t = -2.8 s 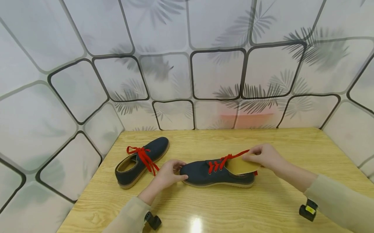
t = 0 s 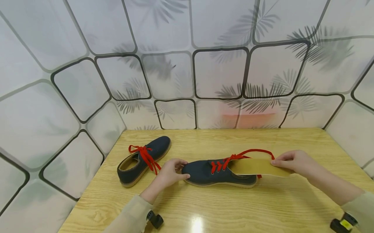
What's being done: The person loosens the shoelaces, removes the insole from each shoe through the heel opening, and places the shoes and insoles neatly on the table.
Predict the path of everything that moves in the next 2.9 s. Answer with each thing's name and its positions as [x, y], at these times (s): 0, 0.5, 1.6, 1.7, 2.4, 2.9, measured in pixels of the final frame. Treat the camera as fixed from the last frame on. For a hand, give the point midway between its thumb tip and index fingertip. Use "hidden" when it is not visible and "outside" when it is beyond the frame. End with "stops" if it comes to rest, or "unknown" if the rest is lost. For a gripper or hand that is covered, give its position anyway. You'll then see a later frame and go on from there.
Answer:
tan insole: [261, 167] [263, 167] [268, 167] [269, 167] [271, 167] [276, 167]
right hand: [272, 164] [276, 164] [283, 166] [284, 166] [290, 165] [297, 164]

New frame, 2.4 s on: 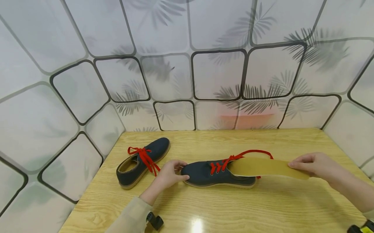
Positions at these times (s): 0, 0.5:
right hand: [288, 165] [296, 164]

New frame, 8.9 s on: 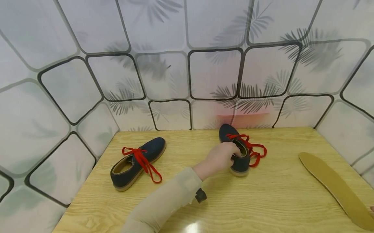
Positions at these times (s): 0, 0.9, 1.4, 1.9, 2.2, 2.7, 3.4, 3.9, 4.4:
left hand: [236, 159] [231, 155] [221, 151] [206, 149] [197, 149] [184, 149] [166, 149] [155, 147] [142, 145]

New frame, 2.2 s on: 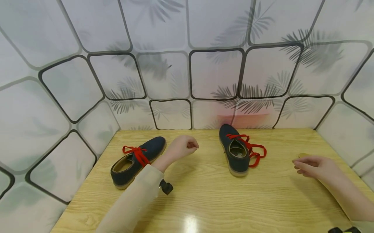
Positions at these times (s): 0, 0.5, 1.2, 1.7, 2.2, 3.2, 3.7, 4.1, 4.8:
left hand: [197, 148] [184, 148] [166, 148] [155, 146] [143, 144] [124, 150] [119, 154] [119, 158] [124, 160]
right hand: [293, 162] [277, 155] [259, 147] [240, 149] [223, 154] [190, 160] [172, 168] [159, 174] [146, 179]

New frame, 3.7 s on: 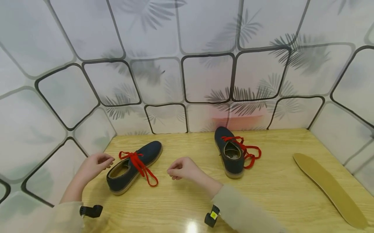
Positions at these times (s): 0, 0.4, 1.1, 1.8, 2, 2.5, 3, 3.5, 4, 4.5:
navy shoe with red laces: [134, 167] [134, 167] [134, 167] [136, 169] [136, 169] [140, 169] [145, 166] [153, 163] [163, 163] [173, 165]
left hand: [115, 159] [115, 163] [120, 165] [123, 171] [123, 172] [128, 173] [134, 170] [143, 169] [154, 169] [165, 173]
right hand: [168, 172] [155, 178] [142, 184] [137, 180] [139, 179] [142, 173] [150, 169] [161, 167] [173, 165] [182, 170]

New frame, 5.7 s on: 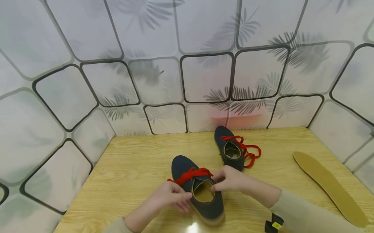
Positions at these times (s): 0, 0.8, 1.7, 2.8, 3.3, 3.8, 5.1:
navy shoe with red laces: [197, 188] [203, 196] [203, 196] [203, 196] [204, 196] [206, 192] [208, 194]
left hand: [192, 198] [200, 210] [181, 198] [173, 171] [171, 175] [171, 180] [172, 193]
right hand: [210, 190] [220, 196] [224, 191] [227, 204] [230, 199] [238, 187] [239, 181]

